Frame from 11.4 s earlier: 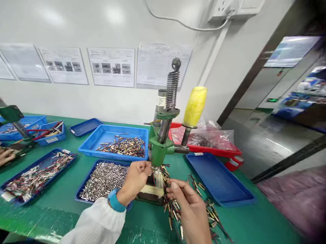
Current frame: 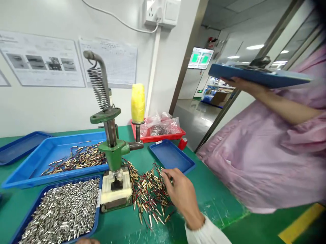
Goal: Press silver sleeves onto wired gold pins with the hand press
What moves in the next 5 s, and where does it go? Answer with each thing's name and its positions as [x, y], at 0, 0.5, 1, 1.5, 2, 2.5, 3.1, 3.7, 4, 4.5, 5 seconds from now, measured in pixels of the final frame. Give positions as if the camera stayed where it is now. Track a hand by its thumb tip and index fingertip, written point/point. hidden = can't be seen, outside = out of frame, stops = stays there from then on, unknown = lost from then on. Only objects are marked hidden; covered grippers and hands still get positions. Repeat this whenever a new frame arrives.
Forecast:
press lever with yellow handle: [138, 103] [138, 103] [138, 103] [138, 103] [138, 103] [138, 103] [149, 114] [138, 105] stops
wired gold pin: hidden hidden [117, 207] [118, 212] [113, 194] [111, 176] [115, 177] [110, 176] hidden hidden hidden
wired gold pin: hidden hidden hidden hidden hidden hidden hidden hidden hidden [134, 164] [124, 190]
silver sleeve: hidden hidden [114, 209] [115, 210] [113, 191] [112, 174] [116, 175] [110, 175] hidden hidden hidden
silver sleeve: hidden hidden hidden hidden hidden hidden hidden hidden hidden [100, 186] [111, 193]
right hand: [164, 175]/[160, 175] [155, 169]/[154, 171] [119, 210]/[119, 206] [119, 215]/[118, 216] [123, 205]/[123, 202] [141, 162]/[143, 158] [133, 107]/[133, 91] [150, 117]/[151, 109] [126, 160]/[128, 162] [133, 163]/[133, 160] [123, 192]/[122, 189]

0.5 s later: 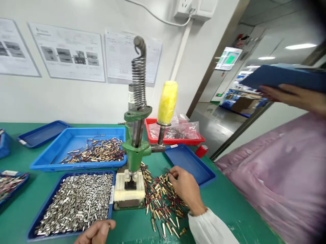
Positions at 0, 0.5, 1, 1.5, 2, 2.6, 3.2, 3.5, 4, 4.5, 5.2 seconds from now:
press lever with yellow handle: [168, 103] [168, 103] [168, 103] [168, 103] [168, 103] [191, 115] [168, 103] stops
wired gold pin: hidden [135, 209] [136, 215] [132, 195] [130, 176] [133, 177] [128, 175] hidden hidden hidden hidden
wired gold pin: hidden hidden hidden hidden hidden hidden hidden hidden [151, 165] [143, 193] [134, 198]
silver sleeve: hidden [131, 210] [133, 212] [131, 191] [131, 174] [134, 175] [129, 174] hidden hidden hidden hidden
silver sleeve: hidden hidden hidden hidden hidden hidden hidden hidden [117, 182] [129, 193] [131, 195]
right hand: [172, 174]/[170, 176] [139, 214]/[137, 209] [138, 218]/[135, 219] [142, 209]/[140, 205] [169, 167]/[168, 162] [178, 104]/[185, 85] [188, 119]/[185, 109] [141, 159]/[143, 161] [151, 165]/[149, 161] [143, 195]/[141, 191] [135, 202]/[130, 199]

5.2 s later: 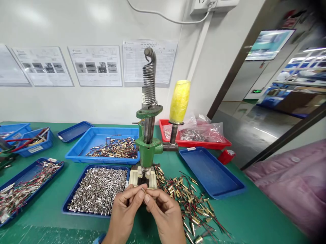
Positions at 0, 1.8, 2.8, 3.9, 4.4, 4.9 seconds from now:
press lever with yellow handle: [180, 102] [180, 102] [180, 102] [180, 102] [180, 102] [194, 108]
wired gold pin: hidden hidden [159, 188] [143, 177] [144, 171] [143, 170]
silver sleeve: hidden hidden [144, 188] [143, 172] [145, 169] [144, 169]
left hand: [144, 192]/[147, 189] [119, 145]/[117, 142] [143, 184]/[148, 192] [145, 172]/[148, 173] stops
right hand: [145, 195]/[141, 193] [163, 166]/[161, 162] [162, 189]/[160, 185] [160, 185]/[158, 180] [174, 103]/[185, 87] [183, 114]/[202, 80]

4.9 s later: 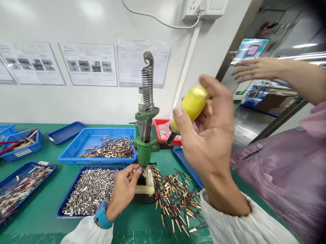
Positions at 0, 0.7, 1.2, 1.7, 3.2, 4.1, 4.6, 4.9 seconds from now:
press lever with yellow handle: [191, 108] [176, 102] [176, 102] [176, 102] [176, 102] [188, 105] [177, 102] [177, 102]
wired gold pin: hidden hidden hidden [158, 185] [141, 179] [142, 170] hidden hidden
silver sleeve: hidden hidden hidden [140, 182] [141, 175] [143, 168] hidden hidden
left hand: [144, 169]/[146, 170] [123, 167]/[124, 172] [131, 181]/[132, 184] [140, 178]/[145, 189] [142, 178]/[144, 175] [143, 169]/[146, 167] [127, 149]/[126, 148] [114, 157]/[114, 153]
right hand: [182, 113]/[199, 83] [157, 169]/[160, 170] [166, 171]/[165, 171] [158, 186]/[159, 186] [151, 191]/[149, 186] [172, 96]/[173, 85] [166, 137]/[165, 139] unknown

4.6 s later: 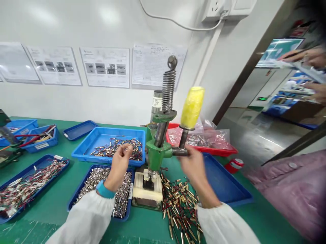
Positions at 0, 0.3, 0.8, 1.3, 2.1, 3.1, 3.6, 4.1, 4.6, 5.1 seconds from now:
wired gold pin: hidden hidden [167, 182] [156, 191] [152, 193] [150, 175] [149, 172] hidden hidden hidden
silver sleeve: hidden hidden hidden [146, 185] [150, 190] [151, 174] [150, 171] hidden hidden hidden
left hand: [136, 152]/[135, 151] [123, 159]/[123, 155] [140, 178]/[140, 176] [145, 181]/[147, 187] [150, 192]/[152, 186] [150, 174]/[153, 183] [149, 168]/[150, 174] [107, 206]/[115, 187] [116, 183]/[117, 177] [103, 166]/[104, 163]

